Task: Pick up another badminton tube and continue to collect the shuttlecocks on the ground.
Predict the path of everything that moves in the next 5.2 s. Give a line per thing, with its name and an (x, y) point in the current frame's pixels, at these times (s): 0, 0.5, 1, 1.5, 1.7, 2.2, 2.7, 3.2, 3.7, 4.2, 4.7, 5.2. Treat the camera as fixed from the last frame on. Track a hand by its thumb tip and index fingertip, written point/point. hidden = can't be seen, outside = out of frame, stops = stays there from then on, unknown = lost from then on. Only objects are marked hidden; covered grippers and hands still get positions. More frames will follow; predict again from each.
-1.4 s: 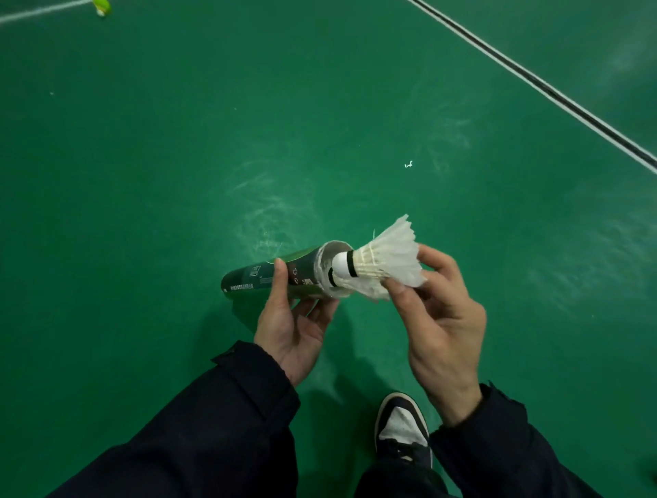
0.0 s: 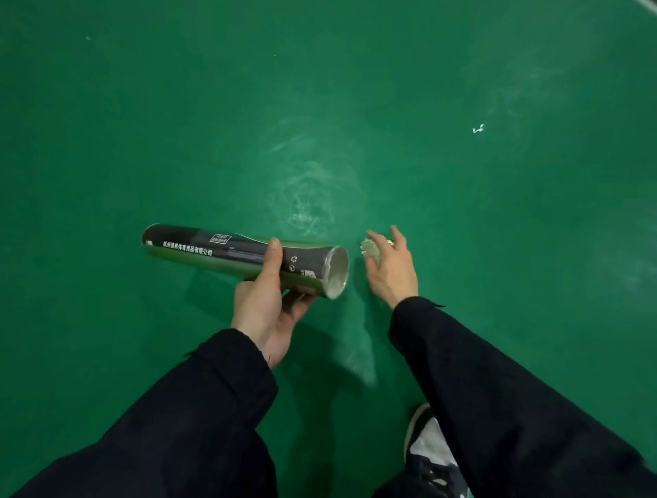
green and black shuttlecock tube: (246, 257) (359, 270) outside outside outside outside outside outside outside outside outside outside
white shuttlecock: (373, 247) (466, 320) outside hidden hidden hidden hidden hidden hidden hidden hidden hidden
left hand: (280, 244)/(292, 264) (398, 267)/(399, 288) outside outside outside outside outside outside outside outside outside outside
right hand: (368, 256)/(369, 236) (470, 317)/(471, 310) unknown

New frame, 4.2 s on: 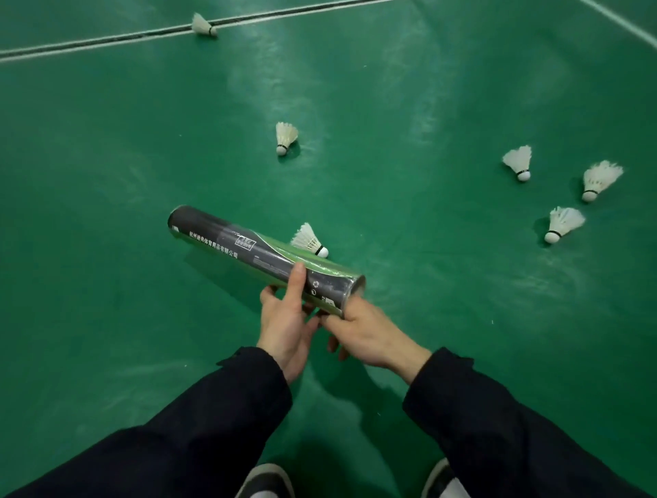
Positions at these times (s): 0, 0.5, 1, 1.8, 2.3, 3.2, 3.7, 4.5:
green and black shuttlecock tube: (265, 257) (193, 262) (312, 147) (488, 127) (614, 73) outside outside (539, 87)
white shuttlecock: (309, 241) (311, 231) (397, 136) hidden hidden hidden hidden hidden
white shuttlecock: (563, 224) (563, 224) (563, 224) (581, 181) hidden hidden hidden hidden
left hand: (303, 266)/(290, 277) (227, 255)/(220, 275) (340, 135)/(334, 172) (529, 126)/(486, 154) (645, 96)/(594, 106) outside outside (574, 90)/(538, 118)
right hand: (322, 318)/(311, 312) (322, 243)/(303, 230) (387, 160)/(377, 153) (596, 179)/(601, 179) (627, 125)/(619, 131) outside outside (629, 125)/(625, 121)

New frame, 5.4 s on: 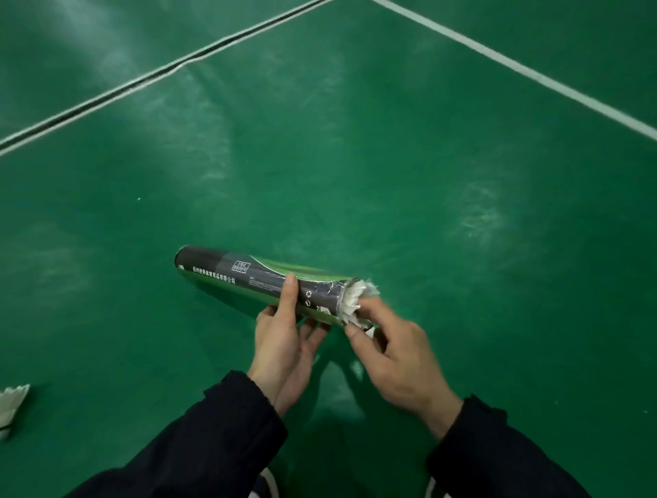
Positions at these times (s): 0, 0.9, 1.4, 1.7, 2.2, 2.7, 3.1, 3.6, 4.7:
green and black shuttlecock tube: (264, 283) (184, 297) (14, 330) outside outside outside outside outside outside
white shuttlecock: (10, 409) (10, 409) (10, 409) outside outside hidden hidden hidden hidden
left hand: (294, 278)/(305, 286) (209, 286)/(233, 292) (6, 324)/(84, 314) outside outside outside outside outside outside
right hand: (345, 330)/(345, 313) (260, 334)/(256, 328) (37, 368)/(24, 341) outside outside outside outside outside outside

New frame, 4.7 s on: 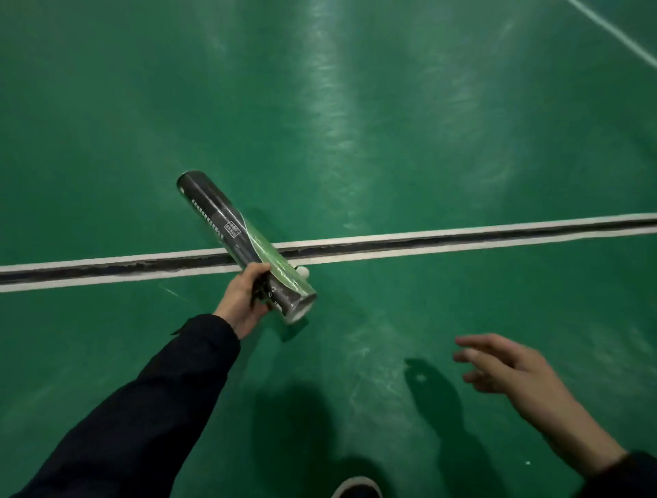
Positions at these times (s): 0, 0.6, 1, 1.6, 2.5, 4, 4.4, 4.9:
green and black shuttlecock tube: (244, 244) (454, 289) (515, 312) outside outside outside outside hidden
white shuttlecock: (300, 272) (527, 326) (612, 408) hidden hidden hidden hidden hidden
left hand: (274, 265)/(278, 268) (458, 314)/(463, 321) (563, 329)/(550, 332) outside outside outside outside unknown
right hand: (458, 355)/(452, 350) (561, 335)/(575, 334) outside outside outside outside outside unknown

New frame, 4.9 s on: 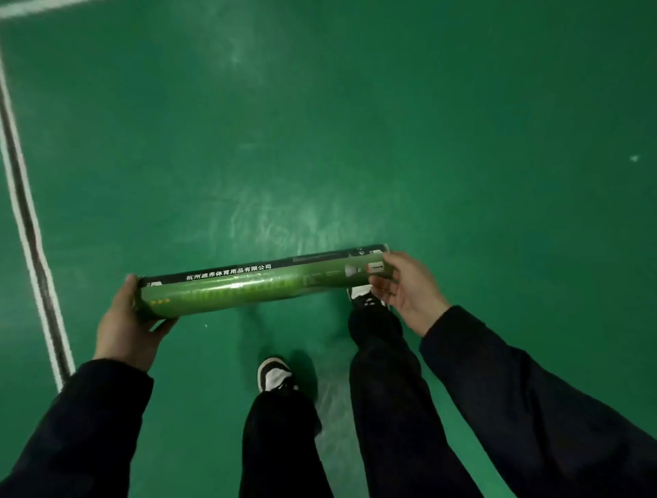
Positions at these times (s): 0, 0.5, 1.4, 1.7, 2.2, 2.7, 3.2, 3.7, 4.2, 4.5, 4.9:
green and black shuttlecock tube: (263, 280) outside outside hidden hidden hidden outside hidden outside outside outside
left hand: (147, 277)/(159, 282) outside unknown
right hand: (384, 258)/(377, 260) outside outside unknown

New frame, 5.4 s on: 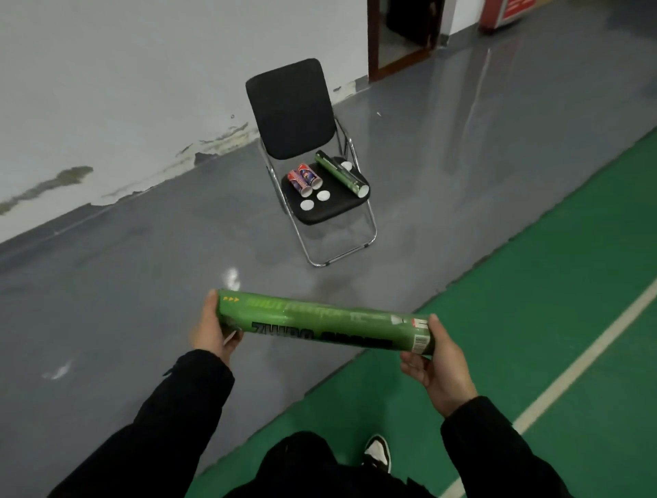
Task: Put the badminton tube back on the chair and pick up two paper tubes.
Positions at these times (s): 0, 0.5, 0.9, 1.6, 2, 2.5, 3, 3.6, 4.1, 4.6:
green and black shuttlecock tube: (324, 322) (334, 184) (311, 144) (298, 154) (298, 152) (298, 99) (300, 88) (296, 94) (293, 101) (298, 120)
white plastic tube cap: (346, 165) (346, 165) (346, 165) (343, 164) (343, 159) (341, 89) (340, 69) (335, 72) (335, 95) hidden
left hand: (221, 291)/(229, 302) (283, 163)/(288, 176) (324, 135)/(324, 151) (318, 151)/(315, 161) (313, 147)/(311, 158) (301, 94)/(308, 100) (303, 80)/(308, 92) (299, 86)/(306, 97) (298, 94)/(304, 102) (317, 113)/(310, 127)
right hand: (429, 318)/(408, 328) (404, 182)/(394, 194) (362, 132)/(357, 142) (349, 163)/(345, 161) (345, 154)/(344, 158) (343, 85)/(340, 87) (346, 65)/(342, 68) (338, 72)/(335, 72) (347, 83)/(341, 83) (343, 107)/(347, 106)

